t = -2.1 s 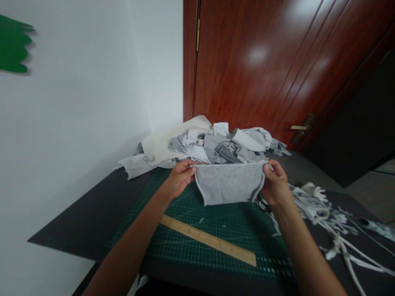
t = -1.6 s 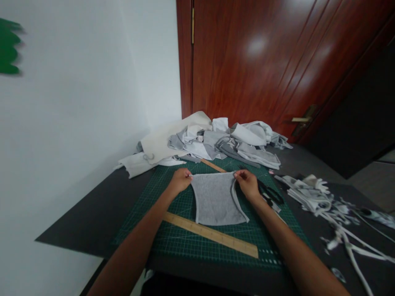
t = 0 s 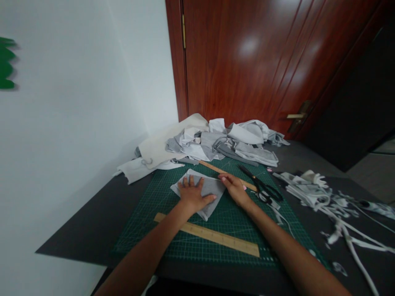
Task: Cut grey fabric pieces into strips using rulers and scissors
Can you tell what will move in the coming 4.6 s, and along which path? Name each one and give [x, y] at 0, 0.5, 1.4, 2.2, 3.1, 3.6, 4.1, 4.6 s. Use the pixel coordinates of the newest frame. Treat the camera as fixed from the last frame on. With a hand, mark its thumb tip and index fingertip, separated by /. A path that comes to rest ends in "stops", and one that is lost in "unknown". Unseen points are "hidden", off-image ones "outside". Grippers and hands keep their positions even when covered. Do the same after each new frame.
grey fabric piece: [199, 193] [192, 189] [191, 189] [184, 189] [185, 189] [184, 190] [185, 190] [200, 208]
left hand: [216, 196]/[201, 179] [205, 189]/[192, 176] [209, 191]/[201, 176] [200, 184]/[188, 176] [198, 183]/[184, 181] [203, 180]/[190, 178] [209, 187]/[191, 176] [226, 214]/[214, 190]
right hand: [221, 178]/[217, 178] [197, 220]/[196, 225] [210, 201]/[207, 189] [205, 208]/[207, 200] [211, 198]/[216, 200] [209, 200]/[215, 201] [214, 209]/[216, 210] [215, 183]/[215, 191]

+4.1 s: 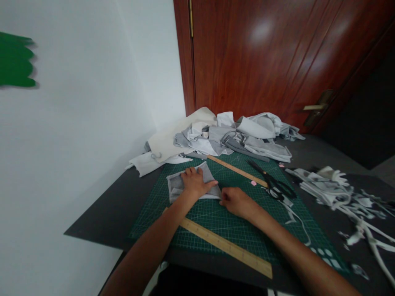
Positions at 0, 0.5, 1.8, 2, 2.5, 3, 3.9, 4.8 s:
grey fabric piece: [193, 183] [208, 200] [210, 203] [211, 203] [211, 203] [212, 204] [208, 197] [192, 184]
left hand: [217, 181]/[199, 169] [234, 208]/[221, 184] [238, 220]/[235, 191] [239, 220]/[236, 191] [239, 219]/[235, 189] [239, 219]/[235, 191] [236, 208]/[229, 183] [216, 179]/[213, 176]
right hand: [222, 202]/[225, 203] [223, 177]/[223, 184] [230, 182]/[232, 180] [231, 181]/[231, 180] [231, 183]/[233, 179] [234, 181]/[232, 178] [233, 170]/[231, 172] [211, 199]/[213, 202]

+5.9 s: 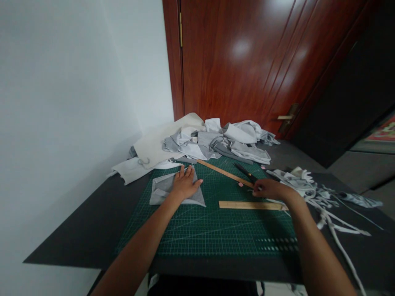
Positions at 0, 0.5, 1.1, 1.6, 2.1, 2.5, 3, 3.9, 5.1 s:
grey fabric piece: [178, 188] [178, 188] [176, 205] [176, 218] [178, 216] stops
black tailor scissors: [254, 179] [254, 177] [253, 174] [237, 181] [237, 245] outside outside outside outside
left hand: [201, 181]/[194, 170] [200, 180]/[197, 175] [211, 209]/[198, 186] [213, 214]/[201, 196] [207, 208]/[201, 196] [206, 209]/[201, 196] [206, 209]/[201, 196] [211, 213]/[202, 196] [206, 230]/[205, 212]

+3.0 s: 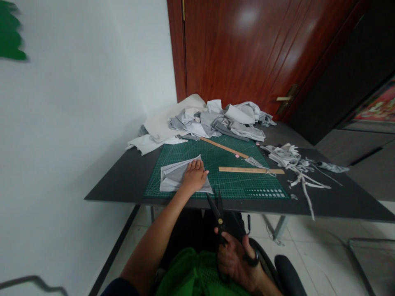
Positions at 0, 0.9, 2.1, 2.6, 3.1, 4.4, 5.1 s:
black tailor scissors: [223, 229] [222, 224] [222, 223] [218, 212] [220, 217] [220, 219] [227, 230]
left hand: [207, 171]/[203, 163] [211, 174]/[203, 163] [207, 183]/[205, 173] [207, 184]/[205, 173] [211, 190]/[210, 176] [212, 190]/[209, 175] [213, 182]/[212, 183]
right hand: [246, 235]/[219, 232] [239, 229]/[218, 226] [238, 229]/[218, 224] [231, 218]/[215, 214] [234, 225]/[214, 220] [232, 229]/[212, 226] [241, 242]/[220, 242]

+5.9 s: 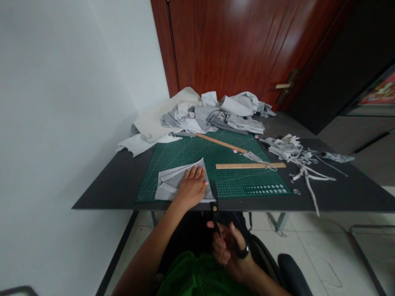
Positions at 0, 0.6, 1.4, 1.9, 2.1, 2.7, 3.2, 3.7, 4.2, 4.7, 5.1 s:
grey fabric piece: [185, 183] [184, 193] [185, 193] [185, 193] [187, 198] [186, 198] [185, 198] [185, 198] [189, 207] stops
black tailor scissors: [218, 219] [218, 227] [217, 220] [216, 221] [221, 229] [217, 215] [217, 211] [217, 213] [223, 229] [221, 220] [221, 220]
left hand: [206, 183]/[206, 171] [210, 192]/[209, 181] [206, 187]/[206, 174] [206, 188]/[205, 174] [209, 194]/[207, 179] [209, 194]/[208, 178] [209, 194]/[207, 179] [210, 196]/[208, 180] [214, 198]/[216, 186] stops
right hand: [229, 223]/[210, 226] [231, 237]/[209, 237] [231, 224]/[208, 228] [226, 228]/[208, 228] [233, 235]/[213, 236] [228, 219]/[211, 225] [232, 213]/[210, 220] [230, 219]/[213, 226] [241, 240]/[217, 239] [237, 226]/[215, 230] [234, 229]/[214, 230]

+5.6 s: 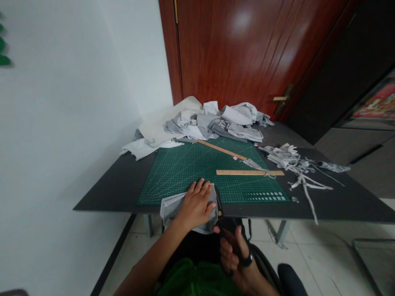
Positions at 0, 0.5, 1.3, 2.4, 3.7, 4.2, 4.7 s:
grey fabric piece: [189, 210] [189, 210] [190, 209] [190, 209] [195, 172] [194, 168] [191, 167]
black tailor scissors: [223, 223] [222, 222] [220, 214] [240, 222] [253, 154] [246, 149] [246, 149]
left hand: [214, 204]/[213, 186] [214, 203]/[213, 185] [214, 203]/[214, 186] [211, 197]/[211, 183] [201, 152]/[204, 153] [200, 144]/[203, 148] [193, 135]/[202, 143]
right hand: [236, 227]/[218, 233] [233, 228]/[218, 232] [232, 216]/[216, 222] [237, 239]/[232, 221] [260, 164]/[255, 157] [239, 159]/[241, 148] [196, 162]/[206, 168]

